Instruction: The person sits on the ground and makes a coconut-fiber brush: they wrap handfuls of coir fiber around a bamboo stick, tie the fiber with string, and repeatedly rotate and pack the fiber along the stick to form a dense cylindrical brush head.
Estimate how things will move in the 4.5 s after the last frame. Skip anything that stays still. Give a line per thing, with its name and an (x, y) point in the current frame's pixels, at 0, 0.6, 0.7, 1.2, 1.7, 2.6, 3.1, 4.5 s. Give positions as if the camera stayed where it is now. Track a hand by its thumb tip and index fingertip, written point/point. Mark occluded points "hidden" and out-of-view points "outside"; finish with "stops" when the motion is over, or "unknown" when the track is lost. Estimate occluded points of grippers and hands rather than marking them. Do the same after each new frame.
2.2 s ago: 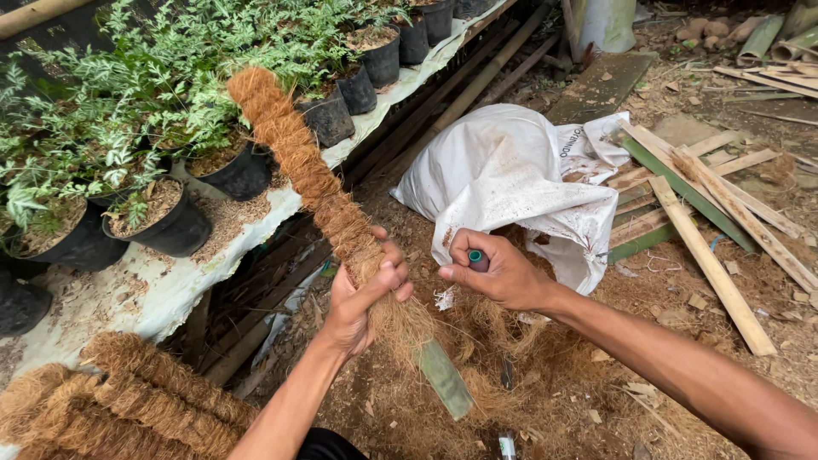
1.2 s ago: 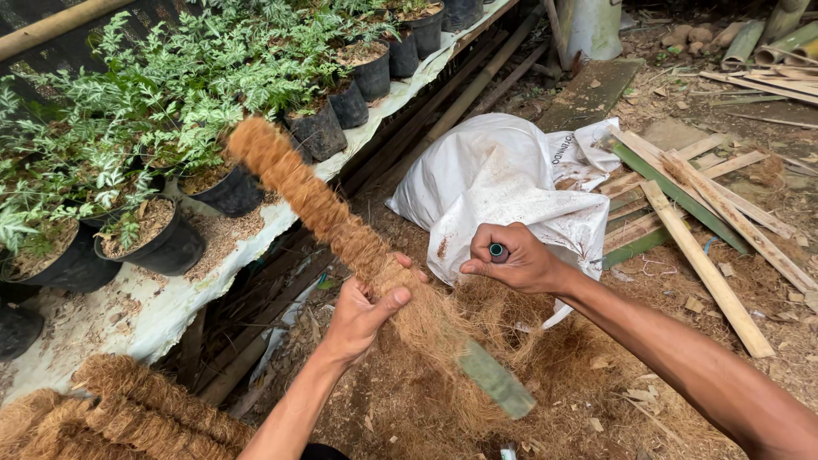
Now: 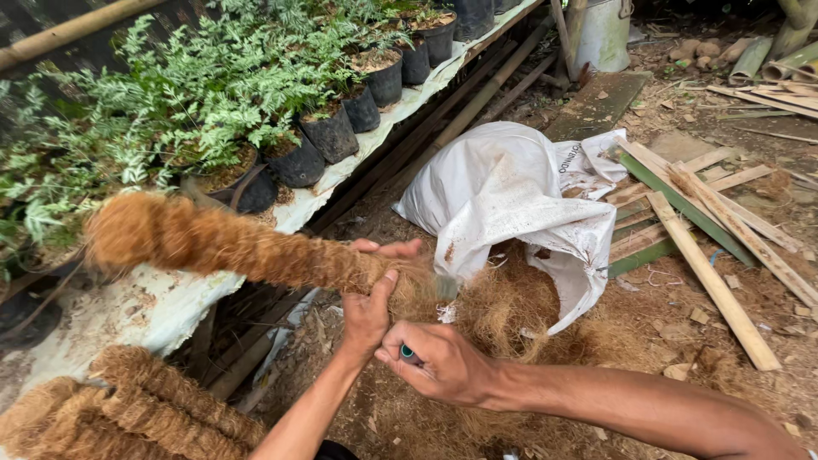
coir-wrapped bamboo stick: (300, 259) (341, 213) (349, 209) (389, 189) (363, 226) (471, 282) (486, 334) (699, 323)
dark thread spool with green core: (409, 353) (443, 315) (449, 307) (397, 327) (461, 268) (508, 345) (512, 404) (665, 403)
left hand: (395, 274)/(383, 248) (414, 328)/(386, 245) (422, 325)/(391, 246) (440, 328)/(399, 251) (416, 300)/(424, 279) (460, 357)/(496, 312) (487, 416)/(482, 374) (466, 273)/(497, 241)
right hand: (385, 363)/(399, 364) (410, 333)/(432, 333) (419, 329)/(444, 324) (391, 344)/(396, 342) (434, 293)/(461, 287) (480, 348)/(480, 348) (487, 404)/(484, 401) (630, 387)/(644, 406)

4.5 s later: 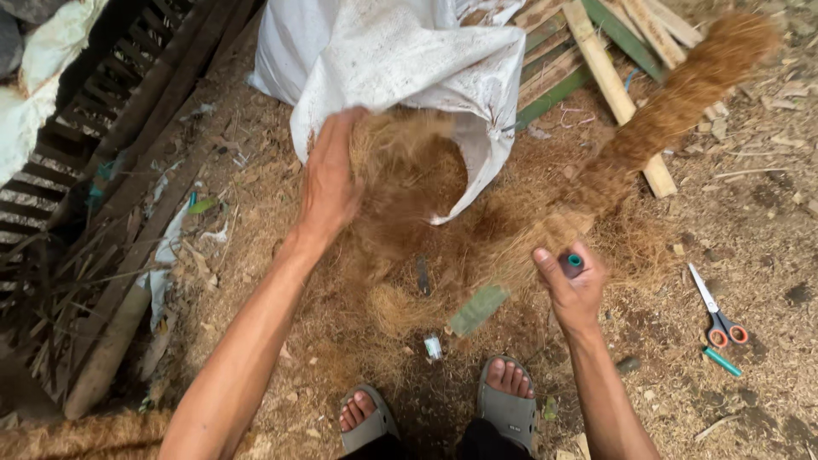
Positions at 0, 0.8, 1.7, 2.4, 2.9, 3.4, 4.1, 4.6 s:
coir-wrapped bamboo stick: (611, 172) (625, 172) (513, 193) (536, 171) (530, 180) (550, 166) (519, 153) (557, 140)
dark thread spool with green core: (573, 263) (583, 261) (506, 268) (527, 256) (519, 253) (542, 237) (496, 234) (495, 248)
handful of loose coir fiber: (394, 143) (394, 241) (407, 231) (345, 240) (392, 269) (305, 227) (396, 286) (432, 242)
left hand: (348, 166)/(377, 116) (369, 270)/(375, 253) (421, 268)/(417, 260) (342, 227)/(339, 254) (398, 280)/(381, 242) (290, 225)/(299, 203) (385, 273)/(390, 238) (456, 326)/(437, 241)
right hand: (541, 254)/(553, 269) (550, 250)/(567, 271) (478, 273)/(500, 283) (495, 258)/(503, 264) (492, 259)/(513, 273) (515, 238)/(531, 255) (463, 226)/(475, 240) (467, 236)/(474, 259)

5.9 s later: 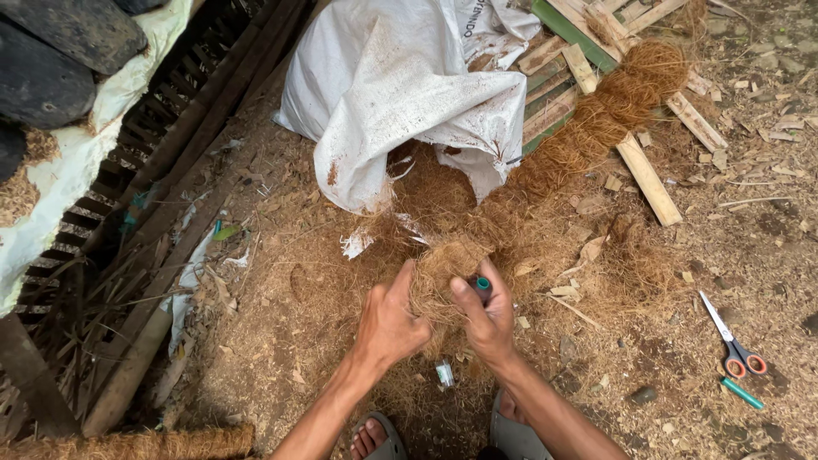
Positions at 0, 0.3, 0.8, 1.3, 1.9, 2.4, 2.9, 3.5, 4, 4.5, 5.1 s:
coir-wrapped bamboo stick: (537, 176) (472, 176) (499, 184) (531, 177) (531, 203) (449, 176) (445, 182) (490, 196) (485, 307) (472, 187) (488, 299)
dark thread spool with green core: (481, 286) (498, 284) (463, 289) (478, 286) (465, 297) (474, 325) (447, 382) (504, 239) (456, 211) (458, 314) (458, 211)
handful of loose coir fiber: (445, 275) (420, 263) (440, 260) (465, 253) (448, 268) (405, 247) (402, 247) (425, 264) hidden hidden hidden
left hand: (410, 316)/(411, 260) (405, 310)/(398, 253) (420, 300)/(403, 255) (453, 320)/(424, 237) (414, 295)/(422, 262) (384, 285)/(375, 238) (387, 276)/(381, 255) (438, 302)/(421, 253) (408, 307)/(380, 277) (416, 267)/(408, 246) (401, 307)/(405, 293)
right hand: (458, 282)/(467, 291) (476, 281)/(480, 288) (431, 293)/(462, 306) (450, 283)/(467, 307) (439, 295)/(440, 305) (438, 332)/(461, 338) (413, 371)/(438, 384) (464, 252)/(489, 256) (452, 253)/(476, 236) (455, 298)/(452, 300) (444, 246)/(479, 242)

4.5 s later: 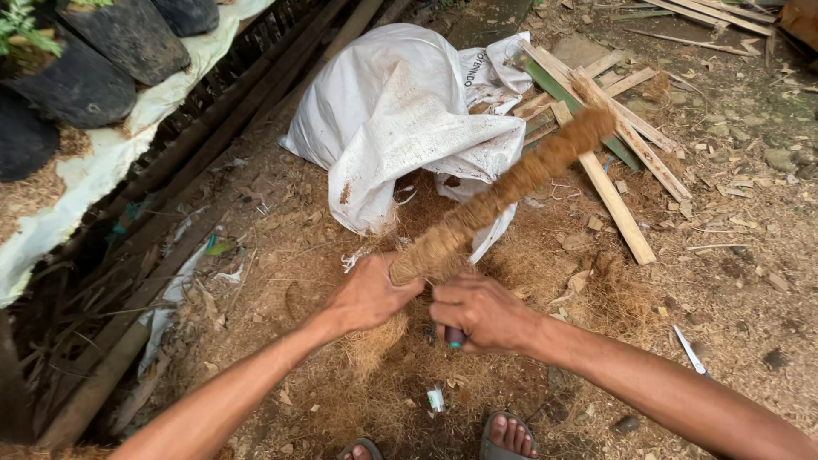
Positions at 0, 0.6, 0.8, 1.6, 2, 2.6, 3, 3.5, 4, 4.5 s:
coir-wrapped bamboo stick: (473, 215) (482, 323) (513, 278) (551, 365) (497, 243) (519, 172) (540, 176) (540, 174) (522, 160) (543, 172)
dark thread spool with green core: (454, 336) (462, 235) (409, 265) (486, 243) (419, 307) (471, 249) (472, 262) (475, 253) (481, 242) (484, 257)
left hand: (418, 287)/(409, 267) (398, 328)/(401, 314) (403, 318)/(407, 303) (422, 334)/(427, 318) (409, 275)/(414, 254) (449, 286)/(438, 216) (439, 297)/(452, 227) (446, 289)/(430, 227) (432, 300)/(434, 237) (438, 298)/(438, 300)
right hand: (451, 320)/(449, 321) (447, 267)/(480, 264) (395, 284)/(414, 291) (473, 269)/(491, 270) (397, 316)/(415, 316) (440, 267)/(443, 250) (446, 276)/(446, 258) (443, 268)/(442, 250) (448, 254)/(475, 261) (450, 270)/(477, 277)

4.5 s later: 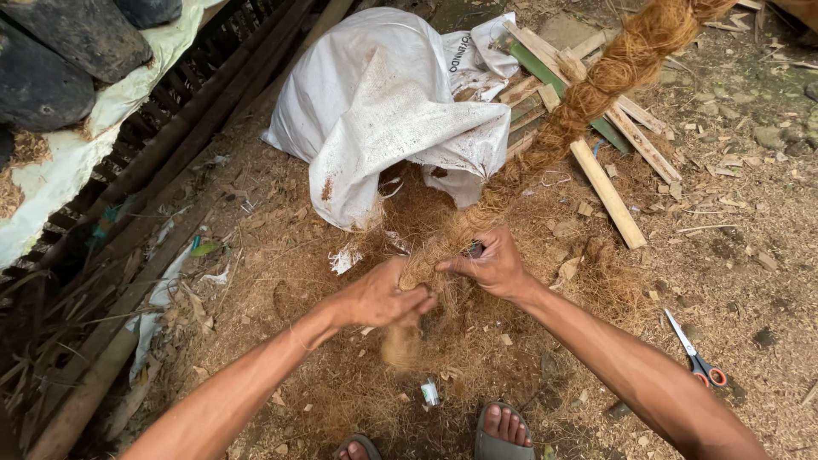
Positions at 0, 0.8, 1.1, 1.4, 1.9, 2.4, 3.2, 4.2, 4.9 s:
coir-wrapped bamboo stick: (530, 160) (490, 344) (473, 249) (476, 228) (531, 181) (447, 281) (559, 266) (457, 281) (481, 226)
dark thread spool with green core: (473, 249) (483, 232) (427, 256) (420, 296) (464, 259) (421, 234) (448, 253) hidden (424, 275)
left hand: (428, 292)/(428, 294) (382, 295)/(394, 284) (387, 258)/(392, 234) (368, 245)/(384, 229) (385, 267)/(389, 246) (380, 274)/(369, 280) (410, 311)/(414, 297) (387, 290)/(390, 256) (381, 252)/(375, 254)
right hand: (439, 264)/(467, 270) (457, 250)/(495, 256) (404, 260)/(420, 280) (400, 293)/(416, 308) (448, 267)/(459, 275) (404, 250)/(413, 266) (430, 273)/(435, 276) (422, 290)/(439, 273) (403, 275)/(413, 288)

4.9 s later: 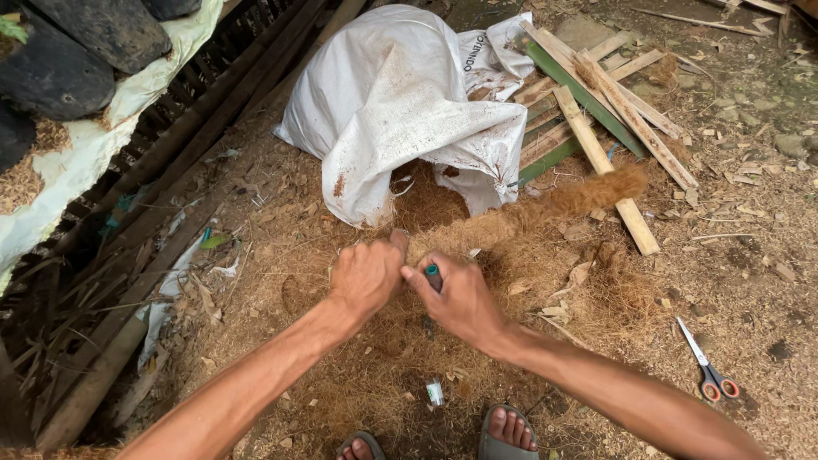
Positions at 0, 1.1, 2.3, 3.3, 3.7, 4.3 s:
coir-wrapped bamboo stick: (492, 227) (565, 296) (531, 167) (508, 135) (571, 193) (479, 313)
dark thread spool with green core: (433, 275) (497, 229) (480, 236) (427, 313) (455, 232) (430, 263)
left hand: (391, 250)/(385, 252) (399, 294)/(397, 294) (423, 299)/(404, 300) (403, 251)/(386, 214) (432, 313)/(437, 265) (393, 271)/(383, 265)
right hand: (412, 274)/(422, 288) (480, 255)/(492, 257) (462, 253)/(483, 253) (399, 324)/(431, 327) (443, 260)/(456, 257) (414, 296)/(434, 274)

